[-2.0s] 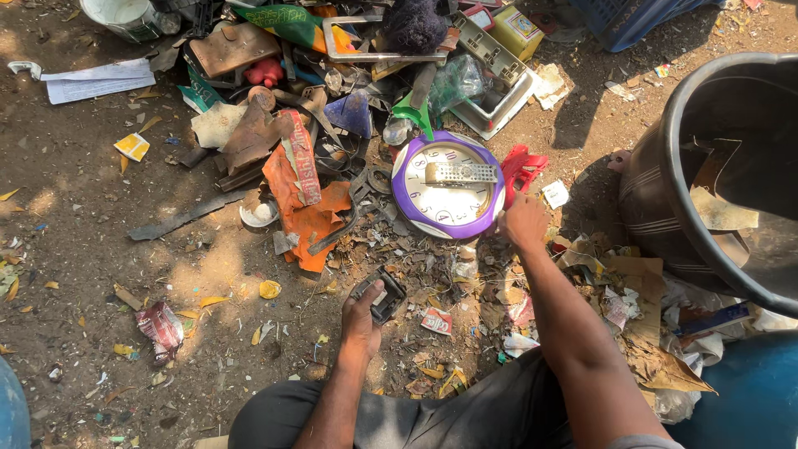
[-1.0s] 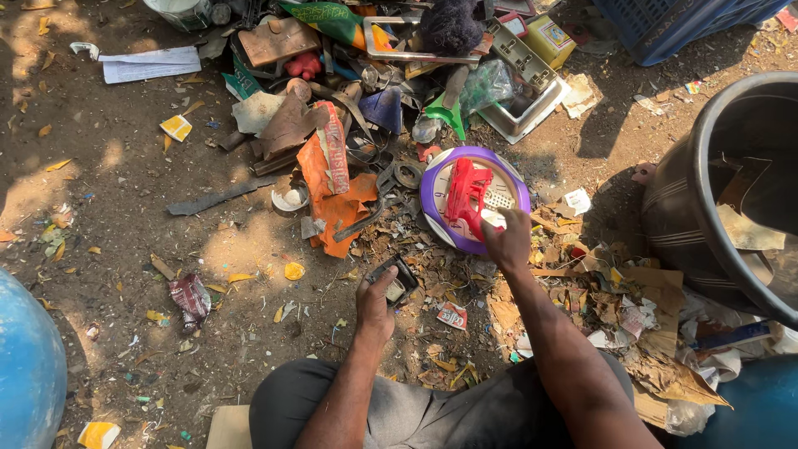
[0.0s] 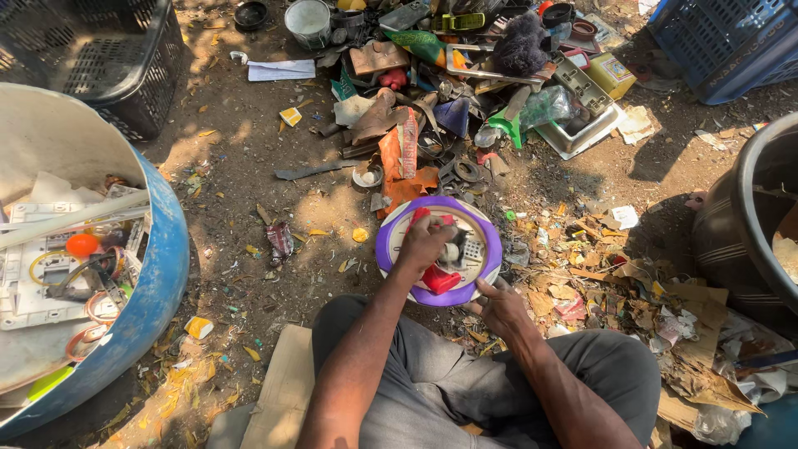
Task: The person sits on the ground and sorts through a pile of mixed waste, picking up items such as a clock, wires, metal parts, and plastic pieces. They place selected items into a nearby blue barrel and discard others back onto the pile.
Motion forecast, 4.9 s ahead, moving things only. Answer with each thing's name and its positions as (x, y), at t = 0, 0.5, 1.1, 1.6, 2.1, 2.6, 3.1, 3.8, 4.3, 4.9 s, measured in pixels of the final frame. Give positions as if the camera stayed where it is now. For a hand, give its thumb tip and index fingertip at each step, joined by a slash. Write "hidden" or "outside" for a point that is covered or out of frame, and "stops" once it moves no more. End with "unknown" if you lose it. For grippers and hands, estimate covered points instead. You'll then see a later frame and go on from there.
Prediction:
purple wall clock: (439, 251) (433, 244) (122, 172) outside outside outside outside (109, 138) stops
red toy gun: (434, 259) (415, 244) (121, 184) (104, 196) stops
small black plastic casing: (451, 247) (446, 253) (134, 156) outside outside outside outside outside outside hidden
white remote control: (470, 251) (462, 241) (155, 130) outside outside outside outside hidden hidden hidden
orange plastic scrap: (409, 190) (409, 190) (409, 190) (409, 190) (409, 190) (409, 190) (409, 190) (405, 186) (422, 224) (465, 259)
left hand: (450, 228)/(445, 225) (373, 234)/(373, 238) (36, 240)/(60, 208) (207, 182)/(208, 181) (104, 161)/(82, 151) (12, 129)/outside (99, 125)/(60, 138) (395, 225)/(388, 203) (400, 233)/(399, 230) (395, 161)/(377, 163)
right hand: (483, 278)/(479, 272) (478, 273)/(471, 263) (478, 259)/(467, 252) (472, 268)/(465, 260) (471, 276)/(464, 273) (474, 281)/(469, 277) (473, 285)/(471, 283) (441, 288)/(441, 280) (453, 256)/(446, 253) (466, 262)/(465, 263)

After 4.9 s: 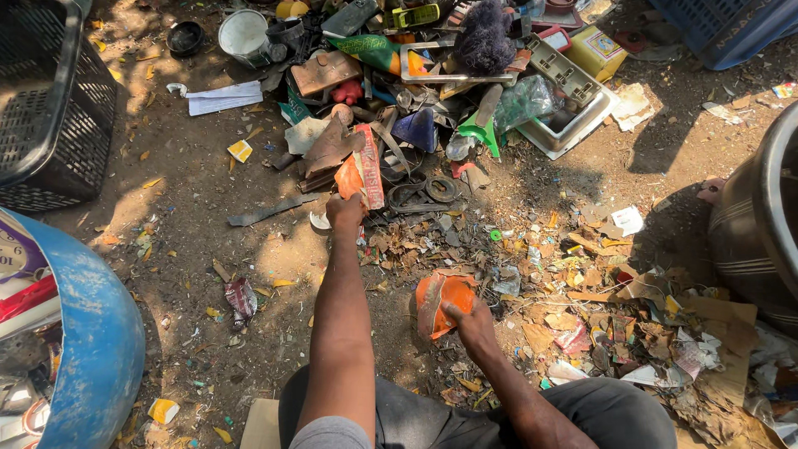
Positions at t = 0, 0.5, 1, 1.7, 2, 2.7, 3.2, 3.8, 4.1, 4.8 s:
orange plastic scrap: (444, 303) (455, 309) (447, 320) outside hidden hidden hidden hidden hidden hidden
long orange printed scrap: (360, 170) (442, 290) (432, 343) outside hidden hidden hidden hidden hidden hidden
small green cap: (495, 234) (495, 234) (495, 234) (495, 234) (495, 234) (498, 246) (408, 339) (414, 338) hidden hidden
left hand: (359, 193)/(340, 196) (451, 353)/(454, 344) (424, 321)/(422, 298) (424, 314)/(420, 303) (416, 308)/(409, 298) (427, 306)/(433, 318) (414, 298)/(426, 308) (426, 308)/(432, 314) (427, 310)/(432, 314) (435, 312)/(435, 318)
right hand: (446, 305)/(446, 304) (458, 299)/(456, 294) (449, 331)/(441, 312) outside (646, 274)/(657, 260) (493, 254)/(496, 255) (490, 263)/(489, 263) (613, 253)/(613, 244) (593, 265)/(607, 246) (596, 295)/(600, 294)

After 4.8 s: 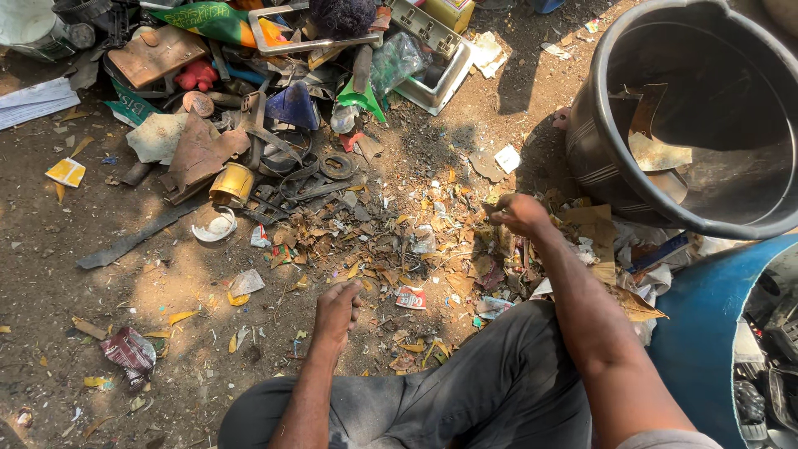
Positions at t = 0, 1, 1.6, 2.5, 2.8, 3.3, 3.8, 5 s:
flat gray fragment: hidden (403, 260) (358, 290) (358, 289) (364, 292) (361, 292) (357, 293) (339, 281)
left hand: (358, 284)/(361, 290) (376, 287)/(377, 283) (363, 283)/(368, 285) (362, 285)/(365, 288) (366, 287)/(370, 289) (365, 285)/(368, 288) (361, 284)/(366, 287) (333, 272)/(340, 275)
right hand: (495, 223)/(498, 221) (416, 245)/(413, 241) (483, 265)/(471, 255) (494, 230)/(498, 208) (565, 275)/(562, 262) (526, 223)/(535, 218) (446, 221)/(439, 205) (472, 230)/(473, 232)

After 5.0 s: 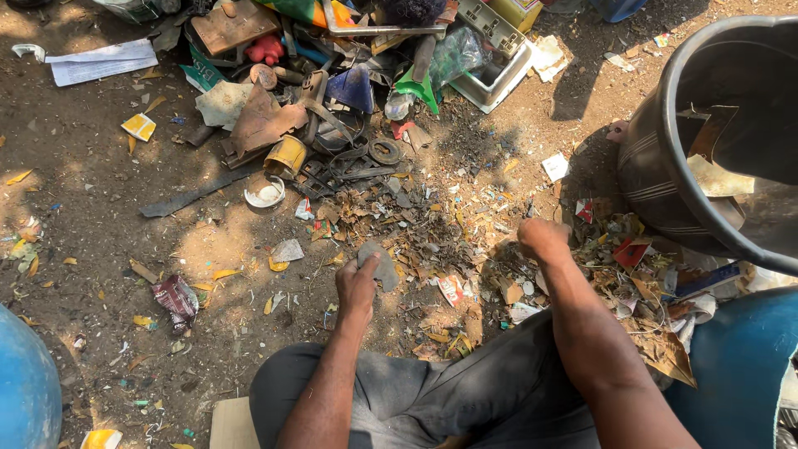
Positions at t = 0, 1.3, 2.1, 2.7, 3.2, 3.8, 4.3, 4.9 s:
flat gray fragment: (378, 266) (377, 258) (337, 251) (323, 250) (280, 261) (283, 250) (328, 245) (299, 248)
left hand: (374, 256)/(379, 260) (372, 250)/(379, 260) (331, 247)/(339, 254) (313, 245)/(323, 257) (267, 255)/(277, 256) (267, 248)/(276, 246) (309, 243)/(323, 241) (291, 252)/(294, 249)
right hand: (514, 236)/(514, 238) (498, 257)/(504, 250) (524, 247)/(530, 245) (369, 304)/(357, 286) (405, 254)/(407, 258) (342, 212)/(352, 212) (379, 261)/(364, 269) outside/(219, 446)

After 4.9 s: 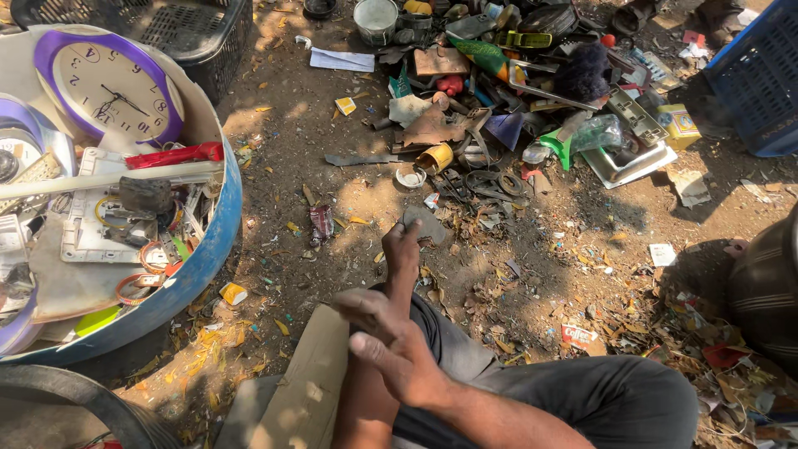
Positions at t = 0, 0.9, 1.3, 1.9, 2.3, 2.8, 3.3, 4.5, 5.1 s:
flat gray fragment: (426, 224) (625, 312) hidden hidden hidden hidden hidden hidden hidden
black plastic frame: hidden hidden hidden hidden (574, 165) (574, 165) (501, 177) (591, 256) (597, 288)
white plastic shard: hidden hidden hidden (533, 270) (537, 282) (544, 288) (540, 286) (555, 298) hidden
left hand: (421, 224)/(421, 225) (490, 238)/(463, 222) (535, 274)/(524, 257) (534, 269)/(533, 258) (498, 222)/(488, 201) (513, 259)/(515, 254) (454, 206)/(448, 192) (504, 273)/(483, 255) (526, 295)/(522, 282)
right hand: (374, 331)/(364, 303) (647, 301)/(635, 298) (574, 268)/(568, 266) (556, 276)/(562, 264) (546, 285)/(546, 284) (545, 278)/(559, 261) (558, 269)/(553, 270) (579, 271)/(587, 265) (574, 293)/(574, 292)

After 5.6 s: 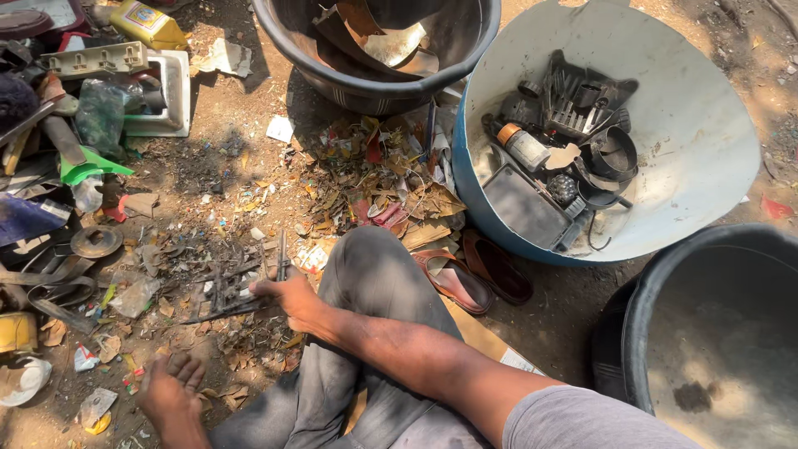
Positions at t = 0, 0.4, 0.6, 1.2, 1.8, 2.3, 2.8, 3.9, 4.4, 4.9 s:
black plastic frame: (237, 282) (175, 349) (155, 370) (151, 364) (229, 277) (700, 273) (727, 290) hidden hidden hidden
white plastic shard: hidden hidden hidden hidden (252, 279) (256, 267) (256, 267) (248, 280) (236, 280) (211, 279)
dusty black tub: (717, 343) (717, 343) (717, 343) (717, 343) (717, 343) (717, 343) (732, 331) hidden hidden hidden
left hand: (159, 354)/(169, 352) (194, 368)/(209, 364) (194, 346)/(212, 353) (175, 351)/(191, 347) (215, 321)/(219, 316) (226, 323)/(220, 320) (238, 323)/(235, 323) (138, 366)/(122, 371) (141, 284)/(99, 315) (159, 242)/(127, 255)
right hand: (258, 283)/(271, 274) (238, 321)/(237, 314) (214, 335)/(211, 335) (215, 329)/(208, 319) (270, 267)/(265, 251) (711, 243)/(694, 222) (610, 280)/(619, 283) (233, 303)/(227, 281) (231, 289)/(226, 265) (208, 223)/(216, 202)

